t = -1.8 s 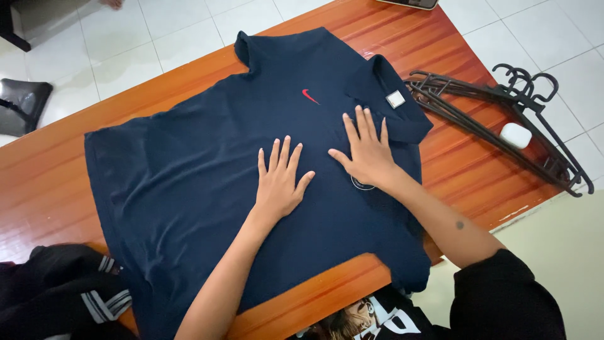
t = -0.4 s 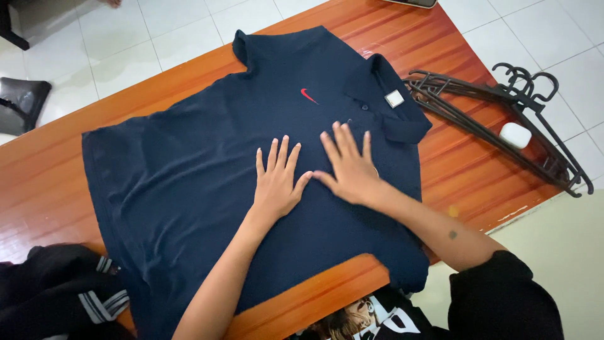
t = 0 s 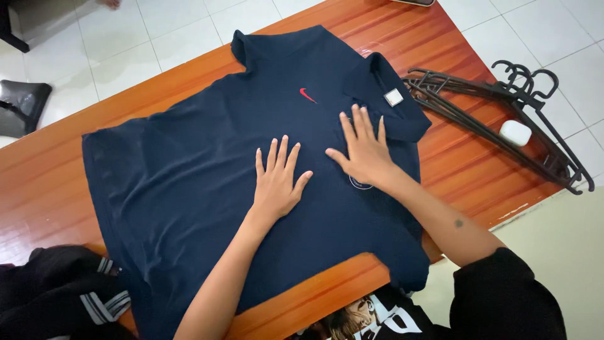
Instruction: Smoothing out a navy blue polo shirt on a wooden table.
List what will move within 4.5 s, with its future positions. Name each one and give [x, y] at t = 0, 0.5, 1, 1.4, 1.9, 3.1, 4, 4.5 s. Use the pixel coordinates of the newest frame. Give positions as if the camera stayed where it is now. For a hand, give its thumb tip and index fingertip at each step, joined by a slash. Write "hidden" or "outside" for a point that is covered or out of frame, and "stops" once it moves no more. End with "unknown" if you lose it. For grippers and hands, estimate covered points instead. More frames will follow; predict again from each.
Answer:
right hand: [326, 157]/[342, 116] [317, 171]/[326, 131] [315, 174]/[326, 133] [323, 160]/[338, 121] [326, 155]/[341, 116] [325, 160]/[337, 121] [316, 177]/[320, 140] [315, 176]/[319, 141]

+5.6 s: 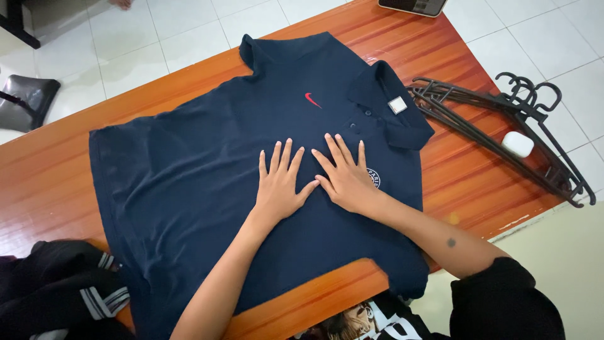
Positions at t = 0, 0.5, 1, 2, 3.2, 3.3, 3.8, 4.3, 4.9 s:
right hand: [318, 179]/[315, 151] [317, 179]/[315, 151] [330, 158]/[340, 123] [320, 175]/[330, 136] [323, 174]/[326, 139] [325, 168]/[328, 135] [320, 180]/[329, 135] stops

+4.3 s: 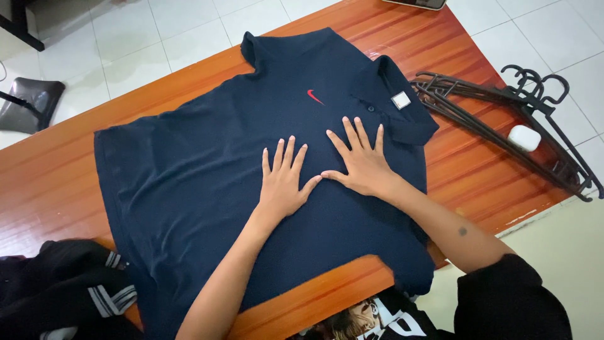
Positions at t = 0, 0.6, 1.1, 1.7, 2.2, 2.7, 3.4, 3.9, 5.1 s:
left hand: [320, 177]/[303, 146] [318, 177]/[302, 147] [306, 204]/[294, 171] [235, 222]/[203, 200] [202, 213]/[176, 195] [296, 249]/[280, 214] [247, 225]/[217, 200] [237, 220]/[216, 195] [222, 214]/[185, 197]
right hand: [323, 176]/[331, 131] [323, 177]/[330, 132] [322, 173]/[326, 132] [325, 172]/[327, 137] [327, 173]/[323, 142] stops

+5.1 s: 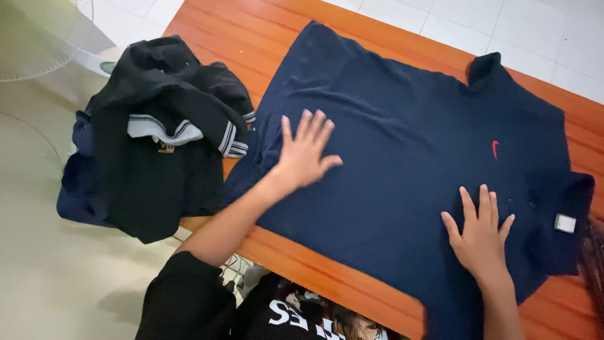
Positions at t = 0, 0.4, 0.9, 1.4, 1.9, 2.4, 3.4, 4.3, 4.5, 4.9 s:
navy blue polo shirt: [408, 173] [408, 174] [408, 177] [405, 178] [410, 179] [407, 179] [411, 192] [406, 173] stops
left hand: [340, 161]/[328, 123] [365, 217]/[376, 183] [346, 173]/[334, 133] [335, 163]/[333, 129] [367, 226]/[373, 184] [321, 144]/[310, 110] [384, 240]/[398, 218] [433, 214]/[454, 190] stops
right hand: [445, 216]/[466, 191] [446, 216]/[466, 190] [445, 218]/[466, 191] [444, 220]/[464, 193] [445, 220]/[464, 194] [443, 221]/[462, 195] [453, 222]/[495, 200] [415, 223]/[451, 194] [452, 214]/[493, 190] [427, 222]/[465, 195]

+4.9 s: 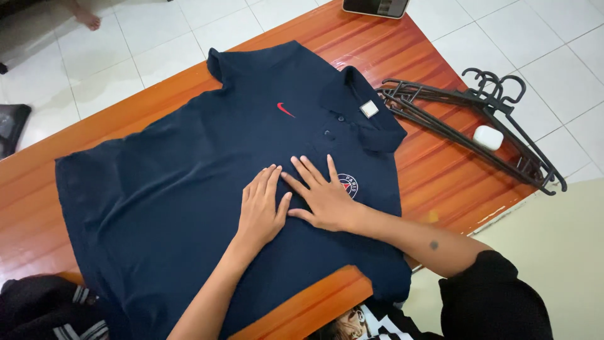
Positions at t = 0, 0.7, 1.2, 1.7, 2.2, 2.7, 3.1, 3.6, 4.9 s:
right hand: [293, 204]/[292, 161] [291, 211]/[287, 170] [288, 210]/[288, 166] [296, 186]/[305, 144] [302, 172]/[310, 132] [301, 176]/[307, 136] [291, 196]/[292, 156] [291, 198]/[292, 159] [294, 152]/[298, 117]

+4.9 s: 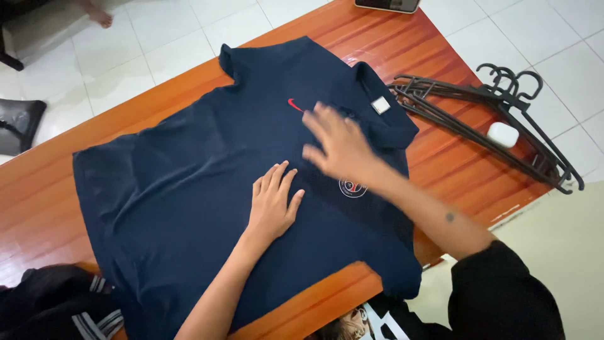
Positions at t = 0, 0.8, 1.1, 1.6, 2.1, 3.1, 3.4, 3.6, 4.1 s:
left hand: [300, 191]/[292, 169] [302, 191]/[295, 170] [302, 191]/[295, 170] [300, 190]/[294, 169] [301, 194]/[292, 170] [288, 201]/[271, 174] [205, 219]/[176, 198] [164, 225]/[121, 218] [217, 232]/[193, 206]
right hand: [306, 149]/[310, 113] [368, 31]/[392, 10] [367, 30]/[389, 8] [341, 52]/[356, 30] [359, 35]/[371, 22] [286, 146]/[285, 119] [278, 180]/[272, 148] stops

